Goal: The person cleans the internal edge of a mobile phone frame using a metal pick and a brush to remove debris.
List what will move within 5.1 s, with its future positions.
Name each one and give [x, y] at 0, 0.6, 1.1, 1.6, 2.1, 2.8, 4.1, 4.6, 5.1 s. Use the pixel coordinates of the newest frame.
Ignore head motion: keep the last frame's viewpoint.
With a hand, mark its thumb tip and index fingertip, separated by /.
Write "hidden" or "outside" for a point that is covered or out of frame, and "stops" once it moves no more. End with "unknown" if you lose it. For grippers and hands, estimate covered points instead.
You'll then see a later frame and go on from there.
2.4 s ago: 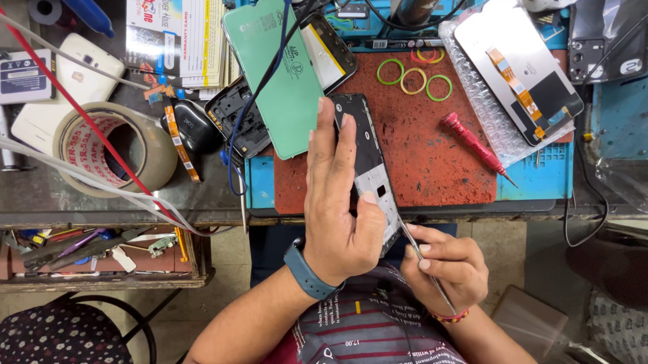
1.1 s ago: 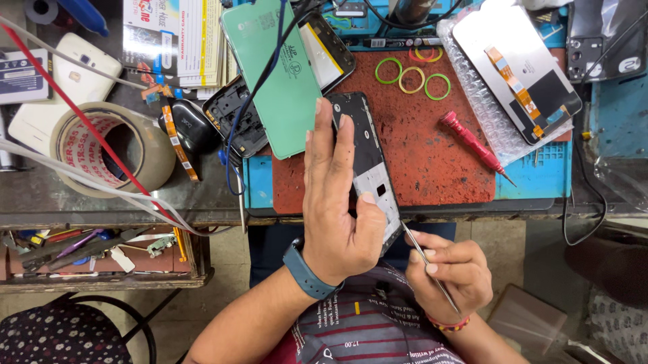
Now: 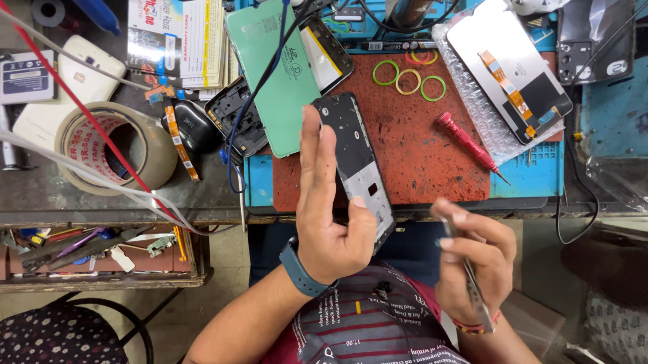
black and silver phone frame: [354, 170] [349, 192] [352, 171] [345, 170] [347, 165] [358, 156] [356, 162] [362, 173] [365, 183]
perforated metal tweezers: [470, 275] [429, 240] [404, 236] [488, 253] [437, 246] [426, 251] [424, 243] [455, 262] [420, 279]
left hand: [350, 199]/[323, 133] [354, 258]/[315, 224] [350, 220]/[330, 166] [344, 209]/[326, 148] [346, 200]/[322, 129] [359, 185]/[353, 103] [356, 188]/[350, 107] [361, 205]/[351, 128] [381, 256]/[391, 198]
right hand: [450, 243]/[450, 240] [386, 241]/[386, 230] [390, 226]/[393, 214] [460, 217]/[444, 224] [414, 228]/[438, 228] [401, 230]/[424, 236] [402, 224]/[422, 231] [428, 225]/[441, 210] [390, 238]/[396, 229]

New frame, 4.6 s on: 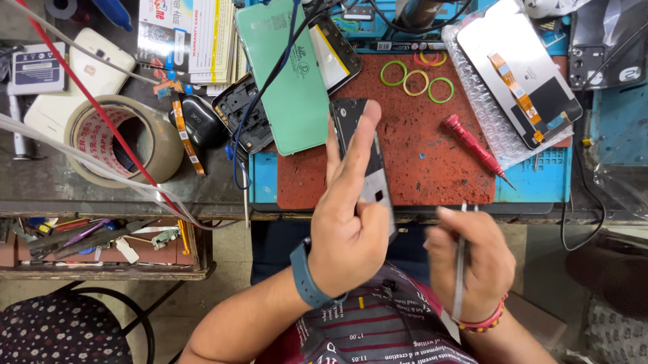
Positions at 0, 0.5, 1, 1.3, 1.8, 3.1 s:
perforated metal tweezers: [461, 263] [425, 278] [472, 254] [435, 253] [429, 249] [432, 254]
left hand: [368, 202]/[362, 124] [387, 253]/[400, 195] [372, 204]/[367, 123] [367, 202]/[360, 120] stops
right hand: [435, 225]/[448, 210] [395, 237]/[402, 228] [442, 231]/[450, 236] [407, 230]/[428, 236] [400, 222]/[422, 232] [404, 227]/[423, 236]

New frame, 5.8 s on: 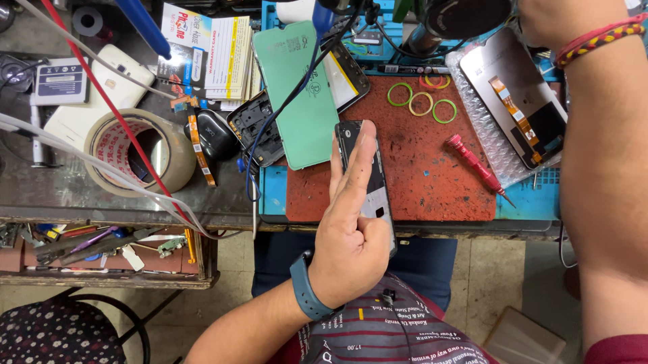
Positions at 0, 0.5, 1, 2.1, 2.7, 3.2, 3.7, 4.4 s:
black and silver phone frame: [372, 188] [371, 188] [372, 188] [368, 198] [361, 201] [379, 216] [421, 181] [418, 187]
perforated metal tweezers: hidden hidden hidden [438, 273] [463, 152] [428, 128] [444, 139] [444, 139]
left hand: [368, 221]/[368, 136] [369, 220]/[367, 141] [369, 219]/[369, 140] [370, 225]/[360, 152] [385, 240]/[397, 181] [394, 255]/[426, 221] [332, 276]/[325, 223] [158, 247]/[159, 242]

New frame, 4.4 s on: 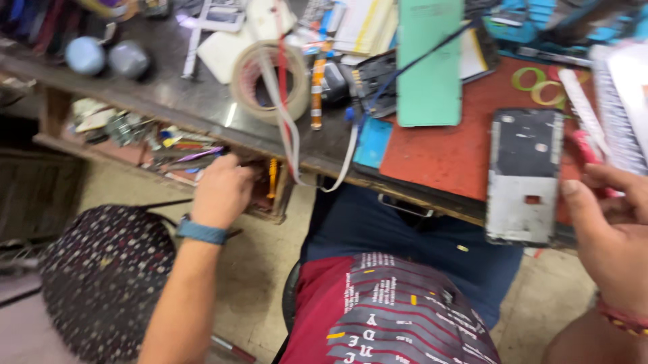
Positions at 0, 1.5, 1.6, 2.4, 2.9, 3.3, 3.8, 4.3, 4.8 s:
black and silver phone frame: [523, 177] [523, 177] [523, 177] [527, 193] [525, 168] [522, 163] [523, 160] [522, 160] [517, 161]
flat metal pick: hidden [436, 310] [479, 310] [581, 271] [563, 246] [554, 244] [550, 245] [566, 225] [564, 226]
left hand: [249, 179]/[252, 176] [414, 270]/[413, 261] [448, 279]/[448, 271] [489, 231]/[470, 230] [489, 199]/[458, 196] [486, 194]/[454, 192] [488, 198]/[461, 188] [487, 197]/[460, 193] [484, 198]/[458, 193]
right hand: [578, 190]/[595, 181] [425, 307]/[428, 294] [451, 311]/[461, 304] [560, 245]/[582, 249] [521, 227]/[548, 223] [511, 228]/[557, 217] [503, 225]/[549, 219] [515, 214]/[547, 216] [515, 217]/[557, 203]

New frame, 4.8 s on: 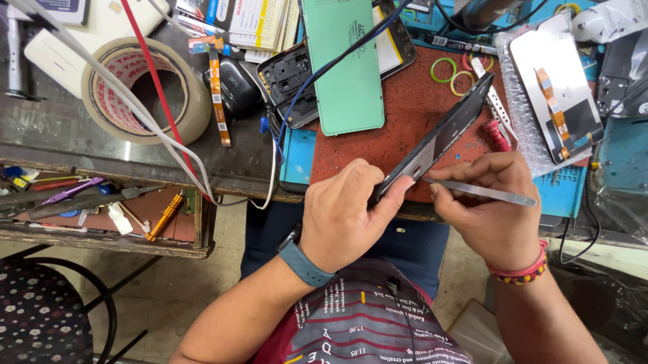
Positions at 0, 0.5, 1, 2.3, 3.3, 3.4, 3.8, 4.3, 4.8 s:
black and silver phone frame: [433, 140] [434, 139] [433, 138] [431, 140] [427, 142] [427, 140] [429, 141] [425, 140] [420, 141]
flat metal pick: [480, 191] [484, 191] [477, 206] [505, 167] [494, 179] [509, 157] [496, 172] [526, 145] [509, 77]
left hand: [406, 185]/[381, 185] [406, 184]/[380, 184] [406, 183]/[378, 183] [402, 183]/[375, 185] [401, 183]/[373, 184] [401, 183]/[374, 186] [402, 184]/[373, 184] [398, 184]/[370, 184] [391, 184]/[363, 185]
right hand: [437, 188]/[472, 170] [444, 190]/[478, 170] [433, 188]/[454, 187] [461, 161]/[470, 150] [455, 167]/[460, 160] [458, 159]/[462, 153] [457, 163]/[462, 157] [512, 149]/[517, 143] [469, 140]/[468, 130]

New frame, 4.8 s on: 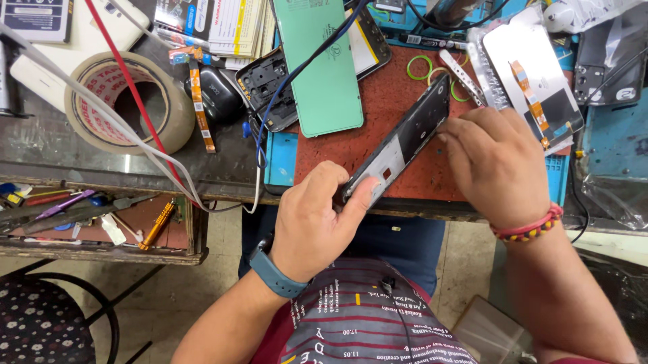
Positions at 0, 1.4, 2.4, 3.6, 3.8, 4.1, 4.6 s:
red screwdriver: hidden hidden hidden [461, 178] [507, 166] [456, 169] [442, 171]
right hand: [448, 138]/[446, 128] [435, 150]/[426, 147] [405, 188]/[395, 179] [460, 182]/[470, 153] [490, 153]/[495, 142] [435, 153]/[432, 138] [432, 159]/[419, 151]

